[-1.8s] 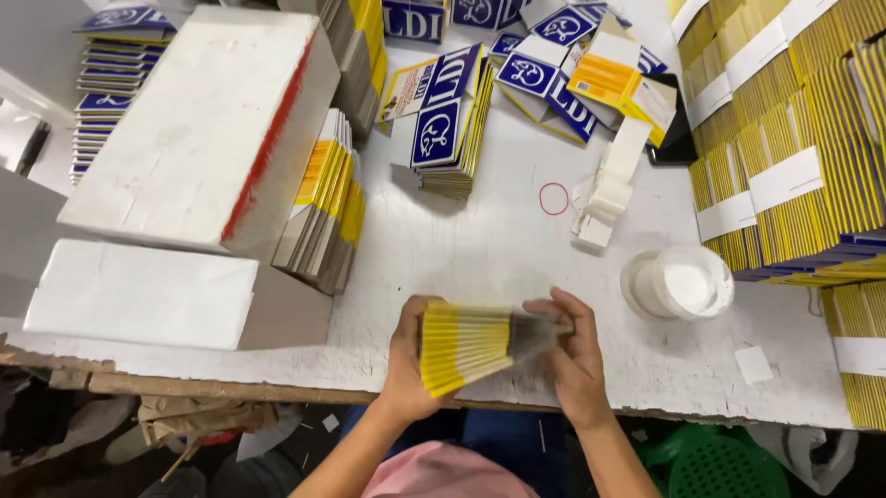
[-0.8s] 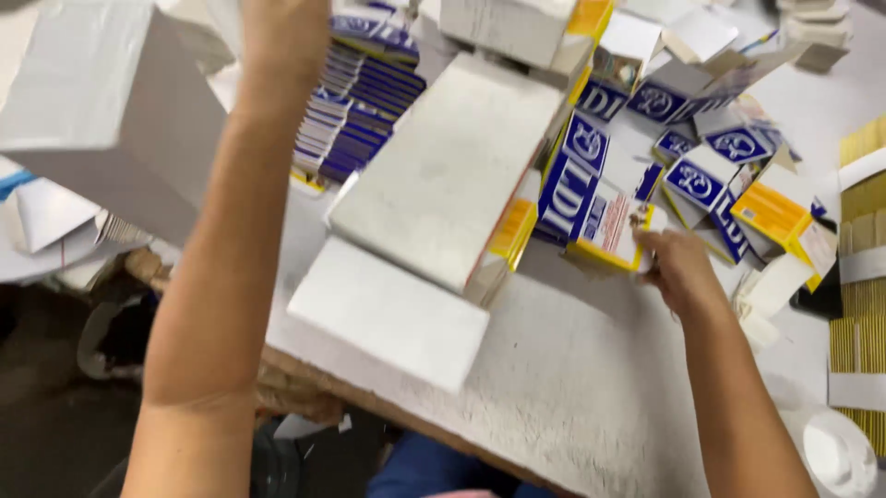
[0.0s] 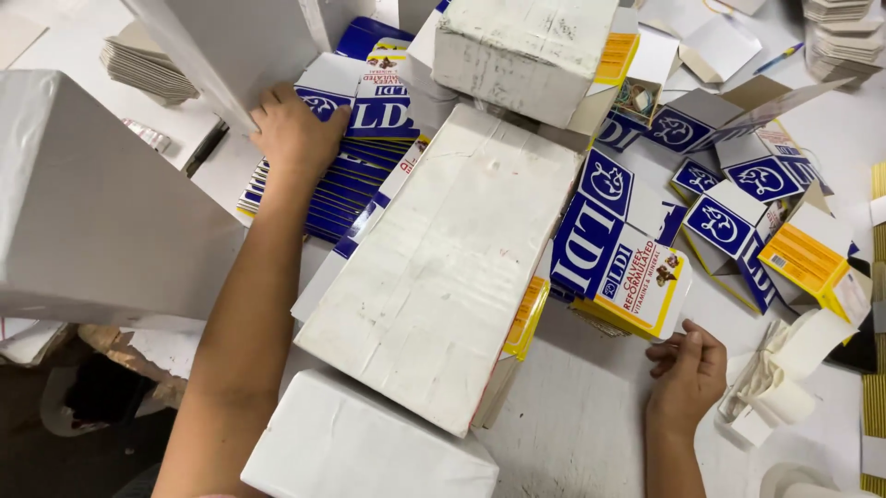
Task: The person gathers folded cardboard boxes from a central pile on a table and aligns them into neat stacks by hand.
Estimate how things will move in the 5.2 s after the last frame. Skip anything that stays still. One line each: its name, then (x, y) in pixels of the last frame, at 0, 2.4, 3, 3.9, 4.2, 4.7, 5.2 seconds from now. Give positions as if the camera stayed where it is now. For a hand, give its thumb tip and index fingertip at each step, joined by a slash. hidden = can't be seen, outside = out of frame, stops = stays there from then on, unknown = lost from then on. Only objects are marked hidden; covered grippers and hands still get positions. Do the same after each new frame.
stack of folded blue and yellow cartons: (353, 113) outside outside outside outside outside outside
right hand: (696, 334)/(686, 328) outside outside outside outside outside outside

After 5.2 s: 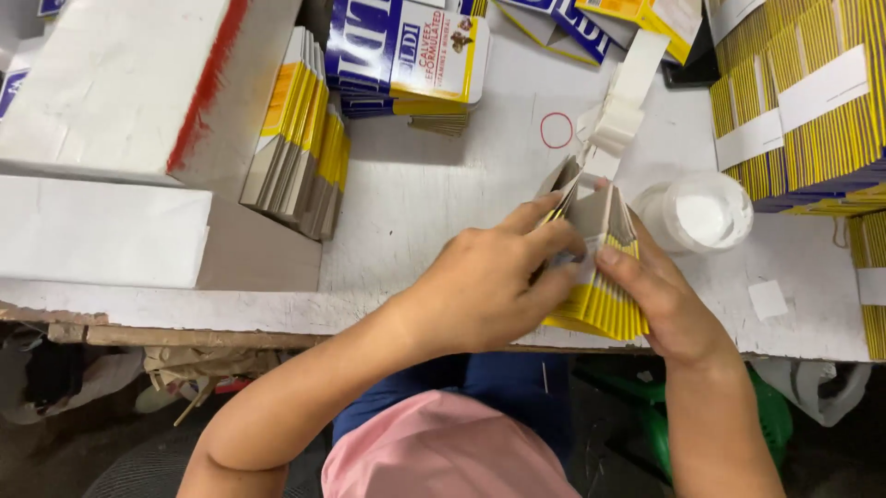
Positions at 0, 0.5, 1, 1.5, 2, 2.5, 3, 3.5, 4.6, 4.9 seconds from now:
stack of folded blue and yellow cartons: (592, 263) (587, 273) (595, 274) (600, 269) (594, 268) (599, 263) (577, 252) (559, 265) (549, 193) (456, 18)
left hand: (569, 289)/(568, 237) (563, 283)/(558, 222) (579, 299)/(561, 240) (597, 303)/(581, 241) (582, 300)/(578, 240) (597, 305)/(580, 232) (563, 262)/(557, 159) (570, 346)/(547, 228) (286, 409)/(146, 372) outside
right hand: (613, 256)/(597, 195) (618, 257)/(602, 203) (629, 253)/(610, 208) (634, 252)/(612, 210) (635, 251)/(605, 214) (643, 245)/(606, 210) (612, 249)/(616, 201) (615, 230)/(619, 191) (642, 218)/(653, 111) (515, 31)/(510, 29)

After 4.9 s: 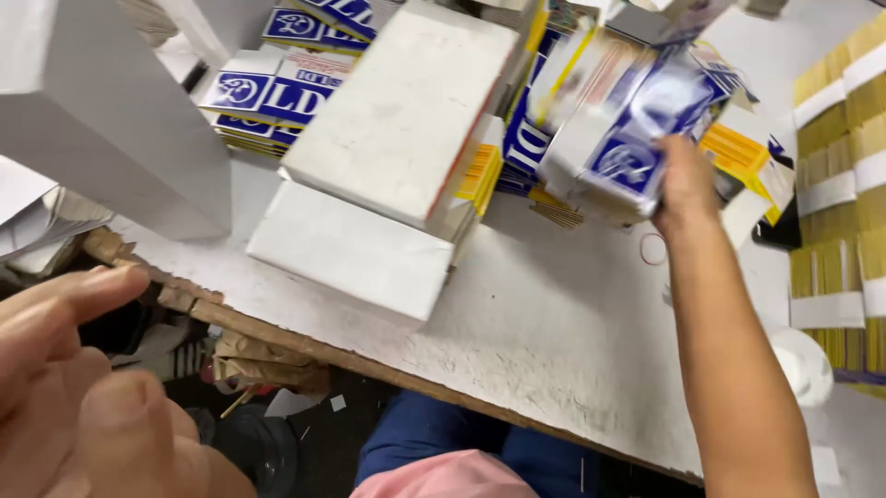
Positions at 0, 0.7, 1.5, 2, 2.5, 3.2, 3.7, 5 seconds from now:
stack of folded blue and yellow cartons: (623, 125) (575, 130) stops
stack of folded blue and yellow cartons: (274, 97) (285, 88) (281, 78) (259, 26) (303, 11) (661, 311) (576, 325) (552, 373)
left hand: (238, 371)/(187, 353) (258, 86)/(231, 48) (266, 68)/(234, 75) (228, 2)/outside outside (638, 334)/(616, 274) (550, 324)/(550, 297) (574, 392)/(544, 331)
right hand: (662, 146)/(654, 141) (670, 128)/(664, 127) (627, 238)/(632, 228) (627, 241)/(634, 229) (697, 177)/(685, 146) (839, 377)/(833, 320) (751, 392)/(782, 362) (619, 425)/(627, 405)

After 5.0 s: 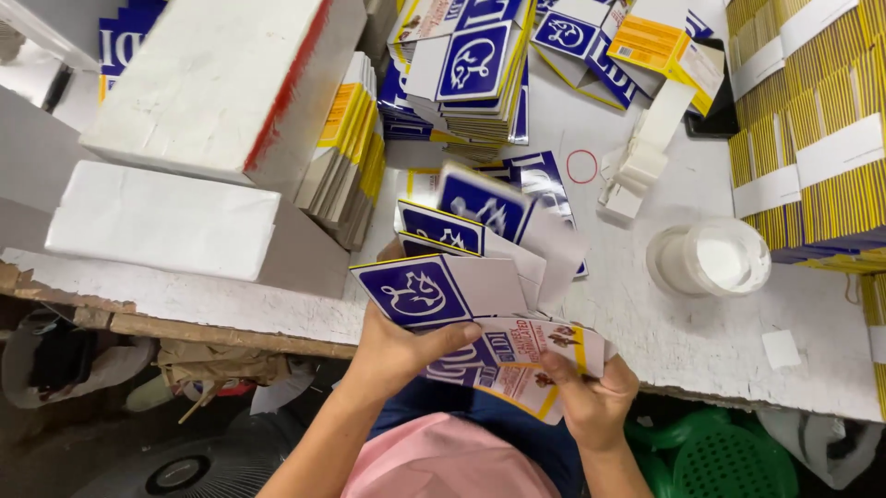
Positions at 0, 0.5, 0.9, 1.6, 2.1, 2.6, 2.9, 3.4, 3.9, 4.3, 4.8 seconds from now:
stack of folded blue and yellow cartons: (478, 318) (456, 365) (443, 360) (525, 386) (495, 273) (487, 299) (586, 298) (589, 291) (597, 297) (602, 291) (607, 299)
single flat LDI carton: (537, 201) (537, 201) (532, 213) (526, 355) hidden hidden hidden hidden hidden hidden hidden
single flat LDI carton: (509, 228) (472, 229) (480, 225) (515, 324) hidden hidden hidden hidden hidden hidden hidden
left hand: (477, 331)/(449, 275) (448, 354)/(437, 323) (439, 358)/(431, 331) (511, 371)/(502, 330) (491, 326)/(412, 225) (490, 317)/(452, 267) (578, 382)/(554, 298) (576, 318)/(558, 271) (555, 301)/(564, 249) (591, 321)/(579, 271) (586, 316)/(600, 260)
right hand: (548, 357)/(556, 336) (606, 294)/(576, 257) (509, 286)/(575, 226) (546, 321)/(526, 267) (621, 268)/(574, 259) (610, 282)/(592, 265) (598, 284)/(596, 224) (609, 288)/(602, 225) (624, 290)/(623, 226) (627, 289)/(625, 228) (643, 288)/(633, 237)

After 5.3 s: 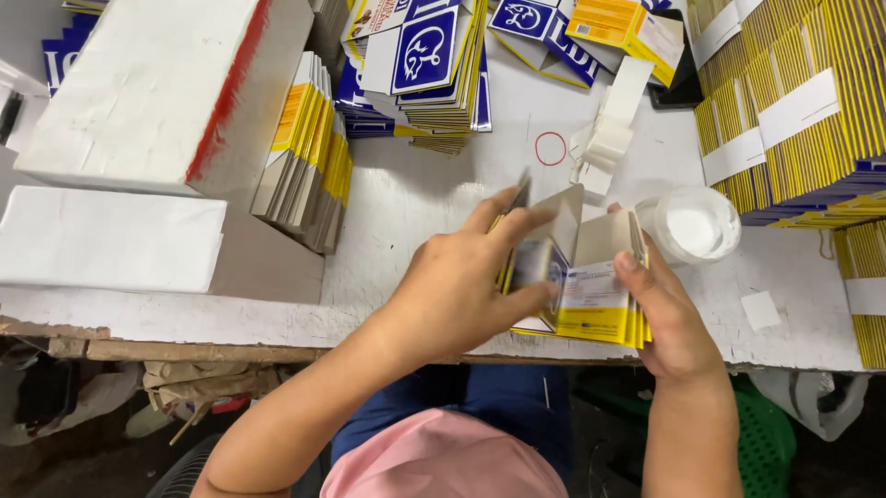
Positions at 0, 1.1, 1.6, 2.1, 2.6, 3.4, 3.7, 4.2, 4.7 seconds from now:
stack of folded blue and yellow cartons: (574, 274) (578, 262) (557, 268) (466, 270) outside (404, 20) stops
stack of folded blue and yellow cartons: hidden hidden hidden hidden hidden outside outside outside (25, 20)
left hand: (557, 295)/(554, 222) (597, 327)/(541, 232) (546, 362)/(476, 197) (457, 309)/(433, 254) (207, 294)/outside (47, 57)/outside outside/(102, 9) outside outside
right hand: (620, 251)/(602, 210) (614, 260)/(600, 210) (620, 259)/(634, 210) (540, 293)/(554, 226) (567, 26)/(560, 2) (551, 52)/(546, 60) (545, 139)/(545, 135) (541, 145)/(541, 146) (543, 144)/(541, 142)

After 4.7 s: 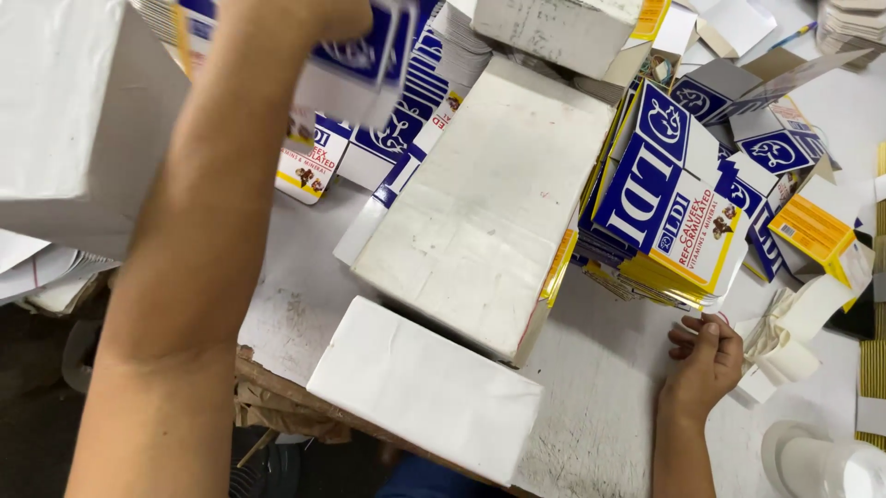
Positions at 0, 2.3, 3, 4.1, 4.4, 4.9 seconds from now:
stack of folded blue and yellow cartons: (312, 55) outside (677, 454) outside outside outside
left hand: (351, 37)/(358, 18) outside outside/(627, 417) outside/(779, 494) outside/(775, 497) outside/(774, 492)
right hand: (711, 326)/(706, 320) outside (749, 485)/(730, 477) outside/(794, 453) outside/(793, 452) outside/(801, 462)

